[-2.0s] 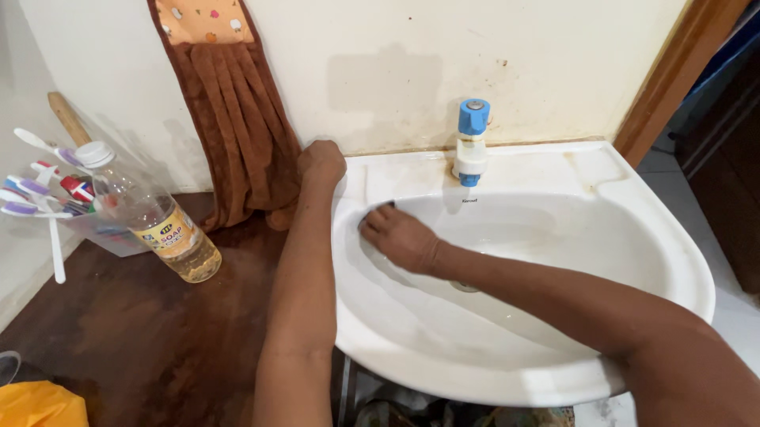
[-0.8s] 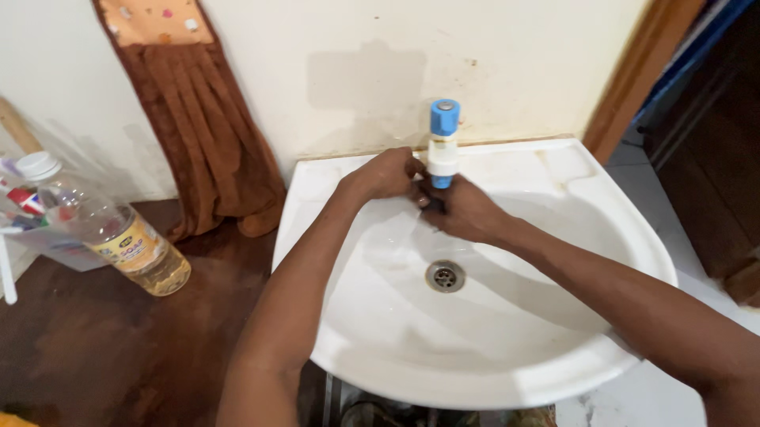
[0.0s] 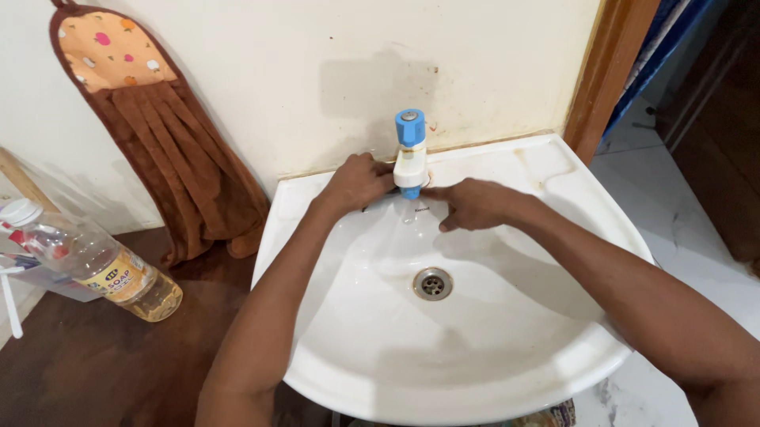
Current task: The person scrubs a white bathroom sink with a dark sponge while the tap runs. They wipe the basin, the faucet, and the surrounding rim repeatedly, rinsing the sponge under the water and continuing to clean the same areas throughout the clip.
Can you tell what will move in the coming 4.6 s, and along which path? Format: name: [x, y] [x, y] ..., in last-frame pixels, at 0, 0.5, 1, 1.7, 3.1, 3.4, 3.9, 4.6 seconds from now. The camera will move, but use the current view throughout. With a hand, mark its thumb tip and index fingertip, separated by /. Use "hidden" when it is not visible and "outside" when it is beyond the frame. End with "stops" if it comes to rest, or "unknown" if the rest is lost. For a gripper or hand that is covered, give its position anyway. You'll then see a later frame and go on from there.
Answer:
dark scouring sponge: [378, 190] [378, 199] [376, 207] [380, 198] [379, 202] [378, 194] [368, 209] [449, 190]
left hand: [390, 181]/[390, 177] [391, 184]/[393, 174] [395, 187]/[389, 179] [389, 170]/[384, 167] [390, 178]/[390, 174] [393, 167]/[396, 159] [384, 187]/[383, 179] [396, 192]/[397, 178]
right hand: [446, 230]/[420, 192] [458, 215]/[441, 192] [460, 210]/[443, 192] [466, 210]/[448, 190] [465, 203]/[446, 182] [469, 199]/[453, 179] [460, 208]/[443, 192] [447, 179]/[444, 161]

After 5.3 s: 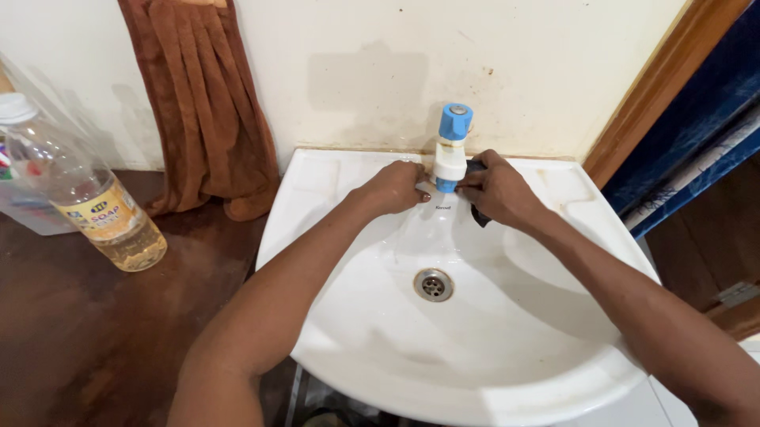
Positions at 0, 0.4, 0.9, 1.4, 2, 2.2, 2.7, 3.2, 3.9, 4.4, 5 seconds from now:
dark scouring sponge: [476, 192] [479, 200] [473, 198] [477, 200] [404, 184] [410, 180] [451, 190] [417, 186] [412, 185] [402, 181] [416, 185]
left hand: [426, 199]/[422, 180] [427, 200]/[421, 183] [426, 199]/[421, 182] [440, 204]/[435, 189] [400, 165]/[396, 154] [422, 190]/[401, 178] [450, 202]/[443, 177] [420, 184]/[418, 175] [418, 183]/[417, 176] [410, 177]/[409, 166] [417, 179]/[422, 172]
right hand: [462, 188]/[468, 174] [463, 190]/[467, 182] [460, 185]/[466, 175] [472, 196]/[468, 182] [476, 181]/[471, 168] [480, 180]/[472, 173] [480, 184]/[472, 177] [483, 184]/[473, 180] [484, 189]/[478, 186] [486, 192]/[478, 190] [485, 193]/[477, 192]

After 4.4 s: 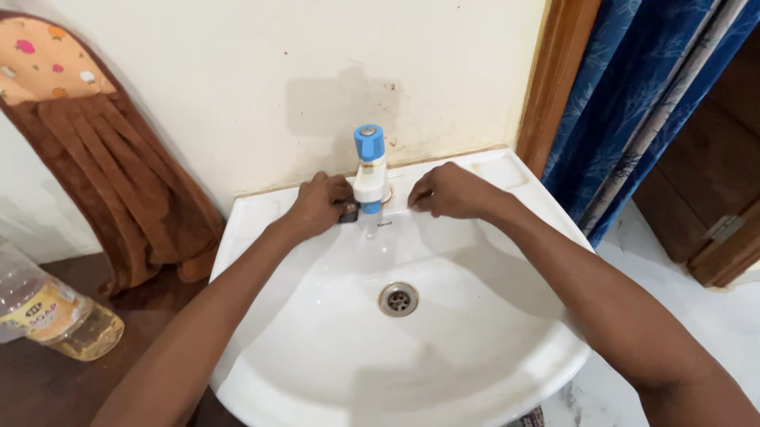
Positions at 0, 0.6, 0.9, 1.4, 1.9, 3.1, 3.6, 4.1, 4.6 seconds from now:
dark scouring sponge: [348, 210] [360, 211] [374, 219] [380, 212] [353, 227] [344, 210] [394, 238] [413, 220] [415, 204]
left hand: [355, 204]/[352, 194] [360, 206]/[364, 197] [376, 213]/[374, 202] [376, 212]/[374, 206] [355, 223]/[358, 215] [348, 208]/[348, 197] [391, 227]/[399, 221] [408, 245]/[411, 228] [372, 214]/[374, 204]
right hand: [419, 207]/[414, 206] [420, 208]/[415, 207] [422, 208]/[415, 206] [418, 206]/[412, 206] [423, 206]/[418, 204] [428, 195]/[423, 193] [412, 200]/[407, 203] [419, 202]/[409, 191] [414, 214]/[421, 191]

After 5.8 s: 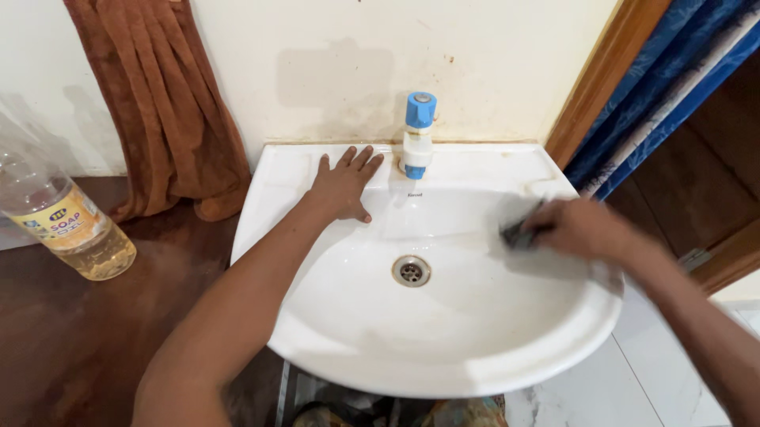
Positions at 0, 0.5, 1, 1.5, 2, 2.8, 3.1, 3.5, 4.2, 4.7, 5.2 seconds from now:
dark scouring sponge: [521, 232] [541, 182] [514, 193] [517, 177] [507, 239] [563, 318] [564, 210] [568, 210] [571, 210] [502, 158] [492, 162]
right hand: [537, 243]/[525, 225] [572, 171]/[576, 162] [521, 187]/[523, 173] [523, 176]/[523, 163] [516, 231]/[507, 226] [570, 317]/[569, 307] [578, 217]/[578, 206] [575, 213]/[579, 205] [580, 210]/[584, 200] [509, 158]/[522, 157] [496, 156]/[505, 154]

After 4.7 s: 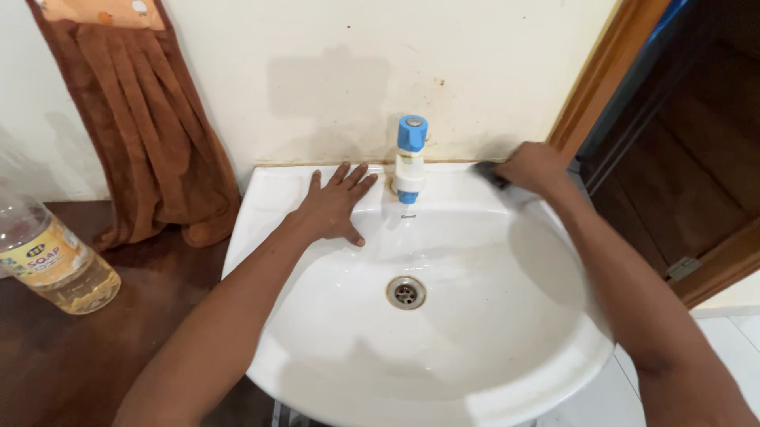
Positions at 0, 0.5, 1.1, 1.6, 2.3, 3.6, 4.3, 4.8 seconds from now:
dark scouring sponge: [490, 174] [481, 178] [480, 178] [443, 182] [376, 198] [336, 179] [268, 220] [289, 182]
left hand: [355, 251]/[373, 177] [355, 251]/[373, 177] [358, 240]/[365, 179] [372, 238]/[369, 175] [373, 226]/[367, 202] [328, 202]/[332, 176] [258, 236]/[264, 217] [283, 202]/[287, 176]
right hand: [497, 174]/[510, 173] [484, 172]/[494, 170] [479, 174]/[486, 172] [447, 176]/[454, 172] [392, 241]/[386, 197] [358, 209]/[349, 181] [316, 253]/[274, 215] [319, 201]/[296, 183]

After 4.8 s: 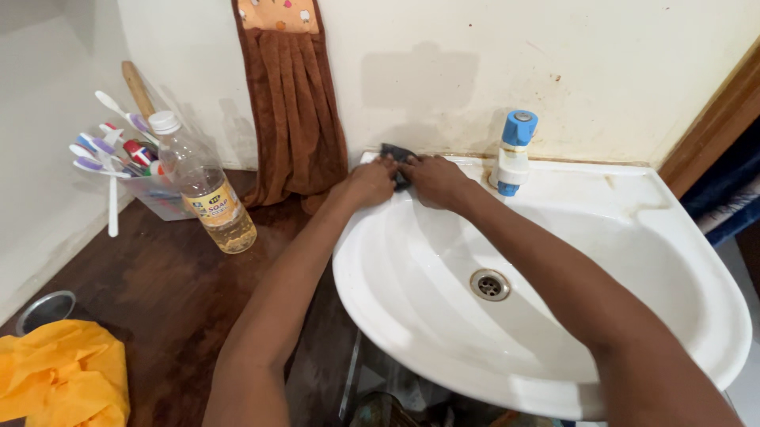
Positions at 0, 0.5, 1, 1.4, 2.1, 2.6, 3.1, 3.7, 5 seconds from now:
dark scouring sponge: [398, 165] [488, 177] [401, 163] [389, 170] [403, 296] [501, 339] [449, 270] [454, 278] [508, 287]
left hand: [390, 182]/[395, 161] [477, 201]/[486, 182] [408, 186]/[403, 190] [379, 186]/[379, 188] [382, 314]/[379, 318] [498, 349]/[494, 341] [424, 264]/[444, 268] [451, 253]/[482, 237] [460, 277]/[479, 270]
right hand: [422, 184]/[404, 167] [492, 223]/[491, 200] [431, 216]/[418, 173] [414, 209]/[393, 168] [434, 324]/[414, 305] [520, 347]/[521, 333] [464, 262]/[463, 267] [468, 288]/[466, 286] [506, 277]/[506, 274]

